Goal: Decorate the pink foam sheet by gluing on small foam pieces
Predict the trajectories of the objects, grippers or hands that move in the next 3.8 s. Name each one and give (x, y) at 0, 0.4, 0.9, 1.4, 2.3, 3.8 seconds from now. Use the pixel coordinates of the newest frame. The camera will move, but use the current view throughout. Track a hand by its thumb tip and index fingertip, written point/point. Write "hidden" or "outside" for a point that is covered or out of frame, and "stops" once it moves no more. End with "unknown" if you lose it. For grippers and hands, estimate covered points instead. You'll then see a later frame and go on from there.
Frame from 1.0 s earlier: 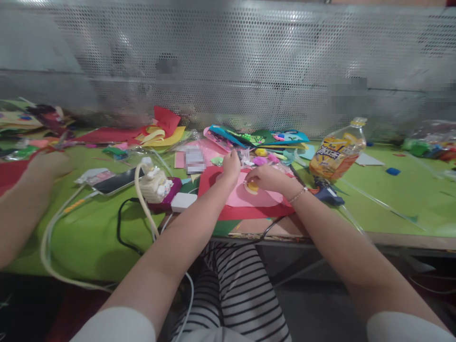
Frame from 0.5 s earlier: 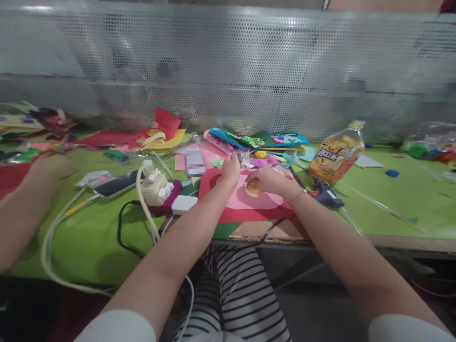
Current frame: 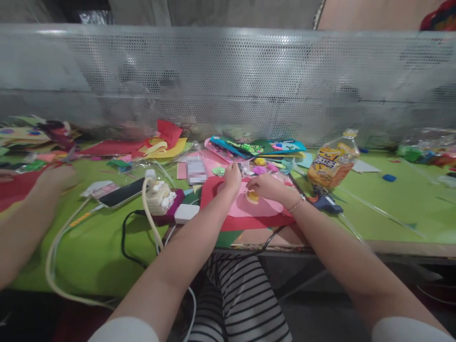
small clear plastic bag with dark pieces: (243, 170) (248, 170) (251, 167) (248, 167) (250, 171) (253, 171)
left hand: (235, 163)/(239, 170) (241, 162)/(243, 171) (247, 163)/(247, 170) (240, 159)/(241, 170) (244, 161)/(245, 170) (249, 163)/(250, 174)
right hand: (256, 189)/(247, 192) (252, 170)/(253, 180) (254, 170)/(259, 178) (257, 170)/(253, 169) (257, 175)/(250, 170) (260, 176)/(256, 178)

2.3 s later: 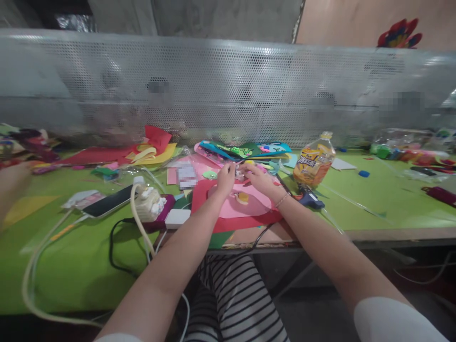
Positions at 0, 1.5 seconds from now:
right hand: (246, 177)/(239, 172) (248, 177)/(245, 180)

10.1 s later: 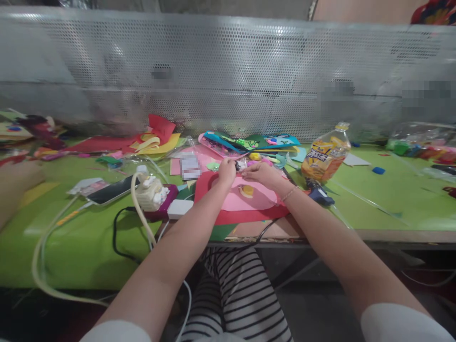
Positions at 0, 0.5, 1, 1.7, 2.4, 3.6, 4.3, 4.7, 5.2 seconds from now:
right hand: (240, 177)/(242, 176) (247, 183)/(243, 184) (246, 184)/(241, 186) (245, 185)/(240, 188) (245, 184)/(240, 186) (245, 185)/(242, 187) (242, 185)/(242, 186) (243, 183)/(242, 182) (247, 180)/(244, 182)

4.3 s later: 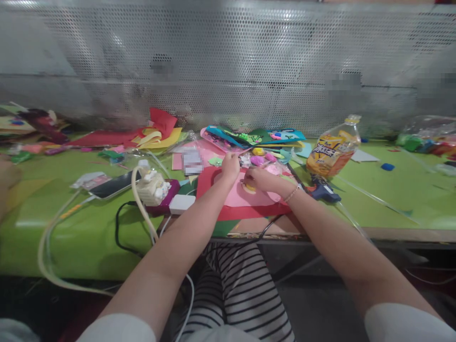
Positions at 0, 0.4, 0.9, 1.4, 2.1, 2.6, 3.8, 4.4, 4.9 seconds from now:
left hand: (235, 157)/(237, 159) (235, 157)/(237, 158) (235, 157)/(236, 159) (236, 156)/(237, 159) (235, 156)/(237, 159) (235, 157)/(237, 159) (239, 157)/(242, 159) (237, 166)/(242, 159) (240, 175)/(244, 168)
right hand: (245, 181)/(245, 181) (246, 178)/(245, 178) (250, 176)/(246, 177) (248, 173)/(246, 175) (250, 175)/(246, 177) (250, 177)/(246, 178) (246, 169)/(251, 177) (253, 167)/(246, 168) (259, 165)/(254, 169)

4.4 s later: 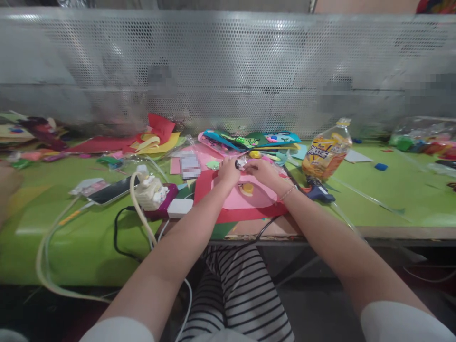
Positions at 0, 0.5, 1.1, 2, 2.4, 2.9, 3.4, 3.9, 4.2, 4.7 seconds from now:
left hand: (235, 169)/(239, 162) (238, 178)/(242, 171) (242, 165)/(241, 167) (240, 168)/(238, 166) (238, 167)/(236, 165) (236, 168)/(240, 166) (238, 168)/(244, 167) (240, 169)/(247, 169) (240, 171)/(247, 170) (245, 170)/(244, 165)
right hand: (250, 170)/(244, 172) (257, 168)/(251, 171) (260, 165)/(253, 164) (258, 167)/(251, 167) (256, 166)/(248, 164) (253, 167)/(245, 162) (256, 170)/(251, 172) (256, 167)/(253, 172) (253, 167)/(257, 174) (253, 168)/(258, 173)

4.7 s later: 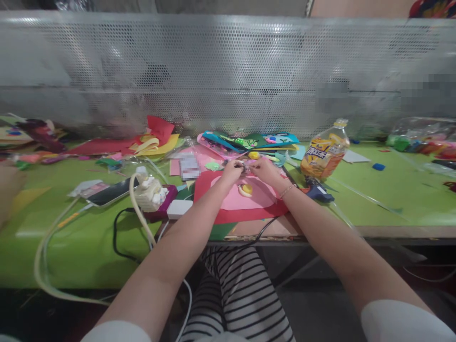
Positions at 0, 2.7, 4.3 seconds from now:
small clear plastic bag with dark pieces: (244, 167) (223, 168) (223, 168)
right hand: (251, 168)/(257, 174) (251, 164)/(247, 163) (251, 161)/(255, 166)

